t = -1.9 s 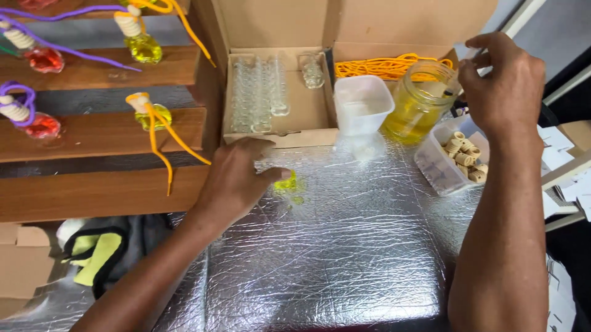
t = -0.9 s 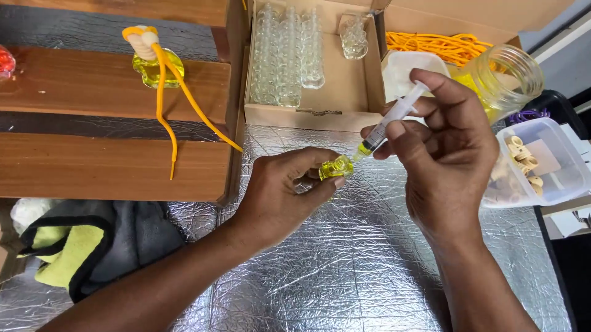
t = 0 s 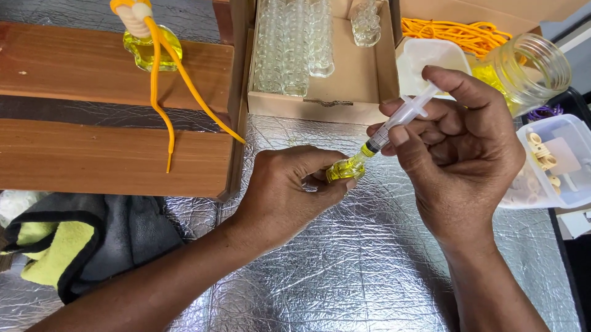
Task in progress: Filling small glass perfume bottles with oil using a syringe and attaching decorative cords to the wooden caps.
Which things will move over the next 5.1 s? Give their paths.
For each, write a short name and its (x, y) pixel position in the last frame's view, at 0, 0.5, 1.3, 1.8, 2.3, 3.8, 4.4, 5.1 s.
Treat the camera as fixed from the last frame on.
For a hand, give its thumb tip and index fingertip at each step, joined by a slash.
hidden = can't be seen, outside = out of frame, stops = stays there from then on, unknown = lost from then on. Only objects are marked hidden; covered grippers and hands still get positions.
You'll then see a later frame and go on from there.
clear plastic syringe: (399, 120) (397, 120) (397, 122) (396, 126) (394, 132) (394, 131) (420, 113) (395, 168)
small glass bottle of yellow oil: (346, 170) (345, 169) (345, 170) (347, 169) (348, 169) (345, 170) (341, 160) (334, 150)
left hand: (354, 183)/(354, 167) (353, 181)/(353, 169) (353, 181)/(352, 166) (354, 181)/(354, 162) (356, 183)/(356, 162) (351, 183)/(352, 168) (347, 172)/(345, 150) (334, 161)/(339, 142)
right hand: (392, 126)/(433, 81) (393, 128)/(432, 81) (393, 129)/(433, 80) (391, 132)/(431, 85) (390, 141)/(430, 94) (392, 142)/(430, 97) (417, 115)/(446, 72) (413, 181)/(400, 159)

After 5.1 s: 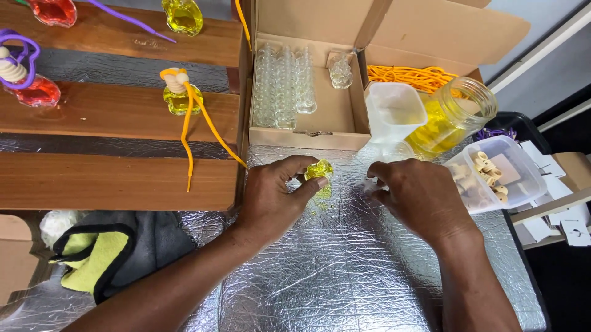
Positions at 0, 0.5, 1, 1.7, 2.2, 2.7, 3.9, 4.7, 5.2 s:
left hand: (319, 179)/(322, 164) (317, 180)/(320, 165) (315, 184)/(323, 170) (316, 183)/(324, 169) (328, 186)/(326, 172) (323, 189)/(331, 174) (320, 183)/(327, 169) (325, 174)/(319, 179) (327, 178)/(330, 163)
right hand: (386, 195)/(374, 177) (376, 201)/(369, 184) (400, 93)/(404, 74) (395, 156)/(388, 148) (390, 146)/(387, 138) (336, 165)/(336, 151) (342, 169)/(337, 158) (313, 193)/(317, 152) (314, 185)/(313, 154)

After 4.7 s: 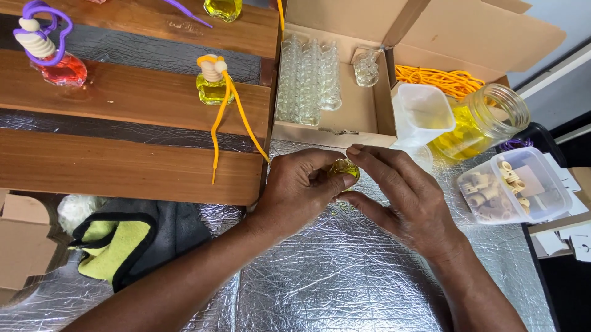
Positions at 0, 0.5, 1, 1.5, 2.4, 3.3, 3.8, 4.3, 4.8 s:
small glass bottle of yellow oil: (344, 171) (344, 175) (347, 181) (352, 166) (372, 153) hidden hidden hidden hidden
gray and lime-green cloth: (137, 238) (137, 238) (137, 238) (137, 238) (122, 290) (362, 190) (331, 201) (331, 217) (365, 217)
tiny translucent plastic stopper: hidden hidden hidden (358, 150) (380, 137) hidden hidden hidden hidden
left hand: (353, 176)/(347, 181) (355, 180)/(358, 164) (353, 185)/(360, 173) (354, 178)/(342, 153) (38, 307)/(27, 307) (360, 175)/(363, 165) (338, 171)/(334, 138) (366, 190)/(361, 162) (364, 189)/(370, 177)
right hand: (342, 194)/(353, 153) (343, 187)/(348, 156) (344, 187)/(347, 163) (355, 184)/(350, 162) (373, 167)/(369, 147) (360, 186)/(356, 186) (338, 257)/(351, 154) (323, 265)/(347, 176) (388, 219)/(363, 172)

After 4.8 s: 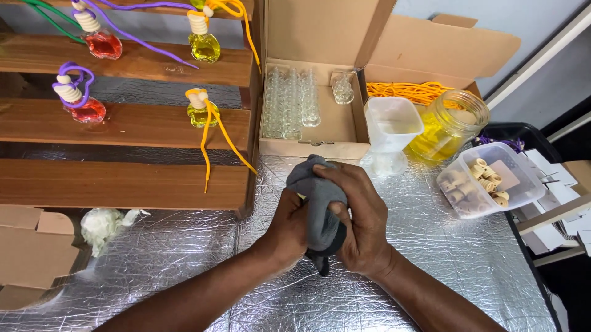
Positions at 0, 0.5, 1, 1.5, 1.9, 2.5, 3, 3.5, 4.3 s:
small glass bottle of yellow oil: hidden hidden hidden hidden hidden (320, 176) (329, 187) (339, 190) (399, 289)
gray and lime-green cloth: (319, 207) (330, 196) (291, 186) (291, 189) (296, 188) (234, 195) (203, 248) stops
left hand: (326, 188)/(334, 178) (335, 196)/(350, 200) (298, 169)/(300, 178) (304, 183)/(289, 168) (322, 185)/(301, 149) (230, 179)/(191, 166) (329, 209)/(341, 166) (336, 198)/(343, 163) (354, 299)/(420, 239)
right hand: (337, 206)/(320, 171) (346, 197)/(350, 136) (328, 185)/(323, 175) (328, 178)/(313, 173) (308, 204)/(303, 183) (326, 191)/(326, 165) (329, 195)/(332, 157) (337, 195)/(342, 150) (372, 148)/(364, 125)

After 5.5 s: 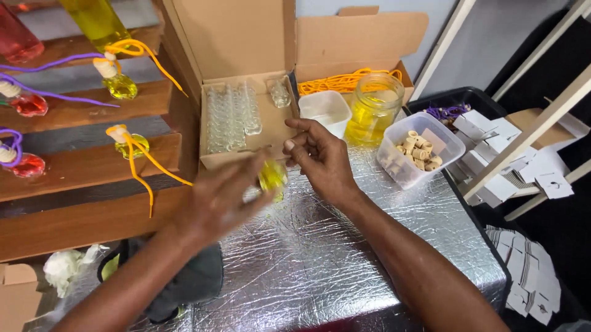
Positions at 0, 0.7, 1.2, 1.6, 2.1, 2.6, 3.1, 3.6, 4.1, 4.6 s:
small glass bottle of yellow oil: (272, 176) (313, 245) (261, 168) (265, 164) (250, 171) stops
tiny translucent plastic stopper: hidden hidden hidden (268, 154) (256, 161) stops
left hand: (272, 196)/(266, 164) (290, 229)/(294, 201) (259, 184)/(255, 144) (253, 180)/(237, 140) (235, 180)/(246, 149) (246, 173)/(249, 154) (254, 175)/(256, 168) (256, 179)/(262, 175) stops
right hand: (289, 142)/(287, 121) (286, 146)/(283, 125) (266, 179)/(258, 153) (270, 172)/(266, 155) (263, 173)/(253, 155) (268, 161)/(267, 146) (412, 146)/(400, 134) (401, 149)/(389, 139) (402, 151)/(392, 143) (402, 148)/(394, 140)

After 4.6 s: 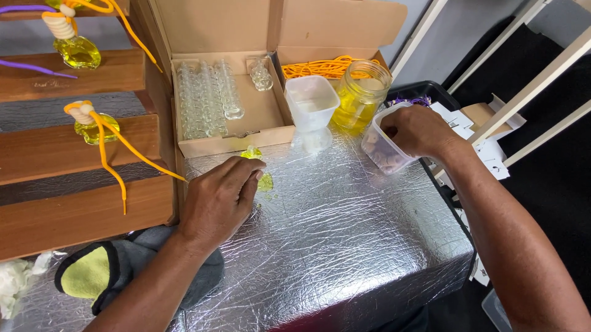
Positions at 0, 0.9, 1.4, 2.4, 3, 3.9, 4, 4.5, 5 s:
right hand: (385, 139)/(377, 132) (394, 154)/(391, 145) (393, 158)/(387, 153) (414, 121)/(413, 122) (400, 154)/(408, 158) (397, 157)/(401, 159) (399, 157)/(402, 159) (389, 154)/(394, 158) (403, 138)/(405, 134)

